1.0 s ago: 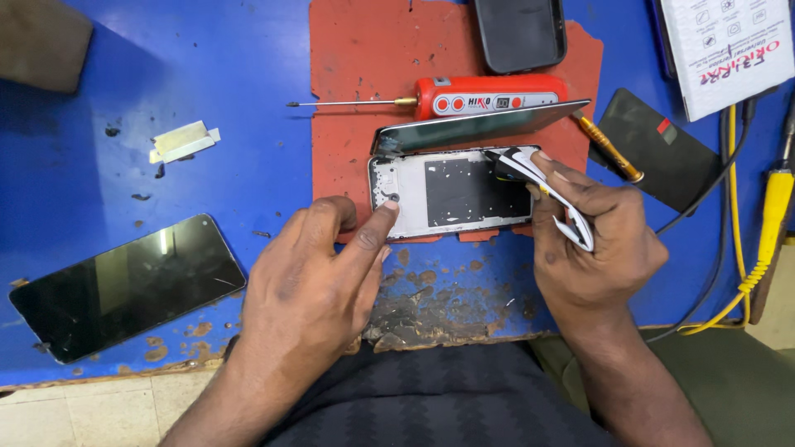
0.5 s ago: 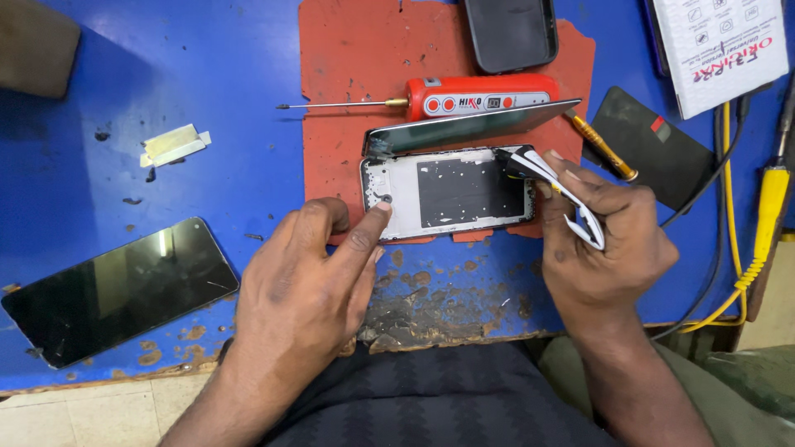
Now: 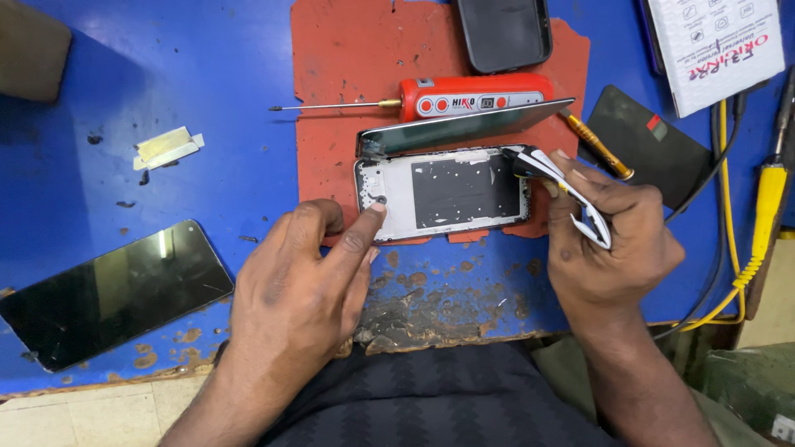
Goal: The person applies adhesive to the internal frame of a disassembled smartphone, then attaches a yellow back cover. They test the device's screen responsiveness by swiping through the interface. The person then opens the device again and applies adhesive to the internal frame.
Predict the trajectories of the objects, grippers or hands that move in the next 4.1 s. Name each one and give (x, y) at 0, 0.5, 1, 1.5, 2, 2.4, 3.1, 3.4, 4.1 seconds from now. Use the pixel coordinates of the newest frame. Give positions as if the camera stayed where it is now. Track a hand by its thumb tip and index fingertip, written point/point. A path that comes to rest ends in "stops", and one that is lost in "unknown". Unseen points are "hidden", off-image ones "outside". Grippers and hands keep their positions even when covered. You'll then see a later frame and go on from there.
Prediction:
black and white glue tube: (568, 194) (581, 195) (577, 193) (587, 194) (588, 194) (594, 193) (620, 213) (689, 198) (623, 190)
smartphone display panel with printed film: (465, 125) (465, 125) (465, 125) (465, 125) (465, 125) (465, 125) (465, 125) (456, 123) (438, 204)
left hand: (369, 258)/(377, 206) (370, 258)/(378, 208) (369, 259)/(377, 209) (368, 260)/(377, 209) (369, 259)/(377, 209) (369, 258)/(377, 209) (370, 262)/(374, 214) (361, 221)/(356, 175) (382, 274)/(381, 238)
right hand: (551, 174)/(587, 191) (561, 173)/(597, 190) (559, 172)/(596, 188) (570, 170)/(603, 187) (571, 172)/(605, 188) (576, 170)/(613, 193) (598, 194)/(642, 205) (661, 195)/(698, 193) (581, 186)/(635, 179)

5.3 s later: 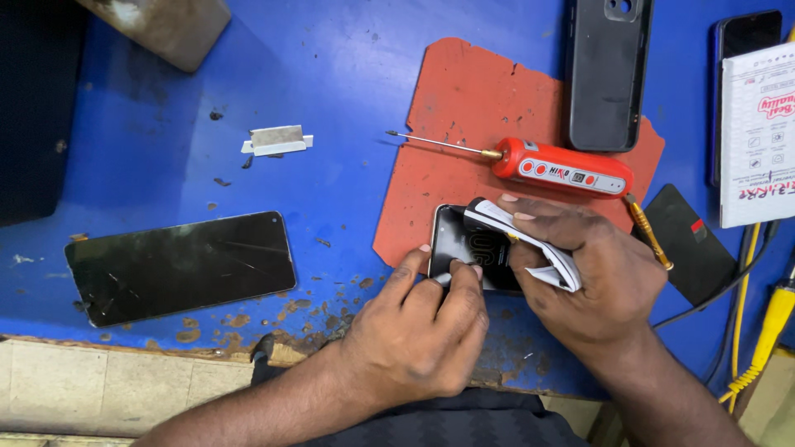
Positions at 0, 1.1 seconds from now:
black and white glue tube: (522, 238) (748, 205)
smartphone display panel with printed film: (478, 248) (509, 248)
right hand: (519, 226)/(541, 224) (715, 205)/(774, 194)

